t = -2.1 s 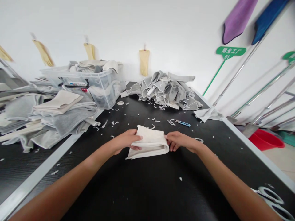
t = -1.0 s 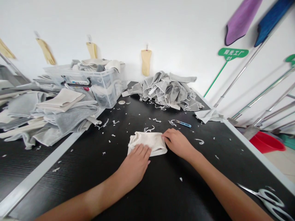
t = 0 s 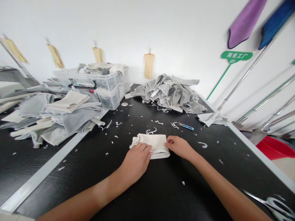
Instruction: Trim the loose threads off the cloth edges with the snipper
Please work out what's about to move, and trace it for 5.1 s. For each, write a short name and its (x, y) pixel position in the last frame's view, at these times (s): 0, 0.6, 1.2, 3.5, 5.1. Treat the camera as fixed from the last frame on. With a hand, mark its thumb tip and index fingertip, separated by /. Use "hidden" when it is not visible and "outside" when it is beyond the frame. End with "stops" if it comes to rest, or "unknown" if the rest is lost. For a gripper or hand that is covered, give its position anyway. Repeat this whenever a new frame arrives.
cream white cloth: (152, 145) (154, 144) (161, 127) (70, 96) (59, 101)
grey cloth with white edging: (212, 119) (212, 119) (212, 119) (212, 119) (197, 115)
left hand: (151, 153)/(153, 149) (160, 140)/(159, 134) (159, 114)/(158, 112) (75, 95)/(70, 87) (138, 131)/(133, 136)
right hand: (165, 144)/(168, 146) (168, 132)/(168, 132) (166, 131)/(164, 126) (165, 135)/(164, 140) (208, 94)/(211, 96)

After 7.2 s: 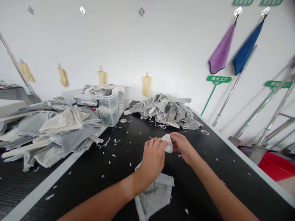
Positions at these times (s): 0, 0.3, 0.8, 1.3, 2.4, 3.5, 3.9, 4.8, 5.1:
grey cloth with white edging: (156, 187) (154, 181) (152, 178) (152, 178) (148, 172) (145, 170) (143, 169) stops
left hand: (162, 152)/(168, 145) (162, 143)/(164, 143) (150, 139)/(151, 137) (156, 149)/(155, 143) (145, 140)/(146, 140) (136, 140)/(137, 139) (136, 139)/(138, 138) (134, 138)/(138, 134) (136, 137)/(139, 134)
right hand: (169, 137)/(169, 137) (171, 135)/(170, 135) (169, 141)/(169, 138) (162, 141)/(162, 144) (166, 144)/(166, 145) (168, 143)/(166, 145) (168, 143)/(167, 145) (170, 143)/(169, 143) (170, 143)/(169, 143)

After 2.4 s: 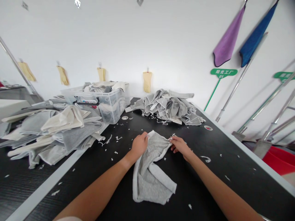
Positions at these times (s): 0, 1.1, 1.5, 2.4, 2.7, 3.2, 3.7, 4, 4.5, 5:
grey cloth with white edging: (150, 169) (148, 166) (146, 166) stops
left hand: (147, 137)/(148, 137) (138, 137)/(139, 136) (138, 136)/(140, 135) (136, 135)/(140, 131) (138, 134)/(141, 131) (138, 134)/(142, 131) (140, 134)/(140, 130) (139, 134)/(139, 130) (135, 134)/(138, 131) (135, 134)/(137, 130)

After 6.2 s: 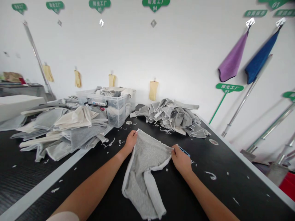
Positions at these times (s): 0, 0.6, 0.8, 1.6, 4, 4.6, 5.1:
blue thread snipper: (184, 152) (184, 152) (177, 150) (181, 150) hidden (149, 132) (146, 134)
right hand: (173, 150)/(173, 151) (174, 150)/(173, 151) (175, 148)/(175, 149) (185, 153)/(188, 154) unknown

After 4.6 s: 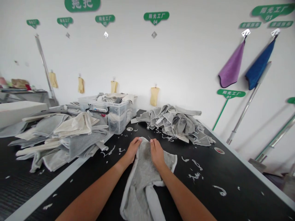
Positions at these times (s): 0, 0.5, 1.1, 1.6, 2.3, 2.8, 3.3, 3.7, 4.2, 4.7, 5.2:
grey cloth with white edging: (145, 179) (145, 183) (144, 184) (144, 184) (144, 184) (144, 185) stops

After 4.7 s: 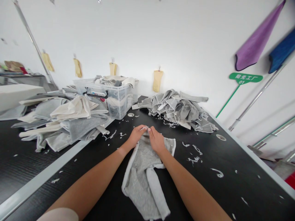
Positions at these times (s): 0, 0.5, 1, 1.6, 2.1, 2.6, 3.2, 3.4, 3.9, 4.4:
blue thread snipper: (148, 130) (149, 130) (149, 129) (149, 129) (149, 129) (149, 129) (154, 129) (152, 127) (154, 129) (159, 128)
right hand: (150, 129)/(149, 133) (150, 130)/(150, 133) (151, 129)/(150, 133) (150, 130)/(150, 133) (150, 130)/(150, 133) (150, 130)/(150, 133) (156, 127)/(154, 133) (153, 128)/(152, 132) (152, 129)/(151, 131) (157, 129)/(155, 127)

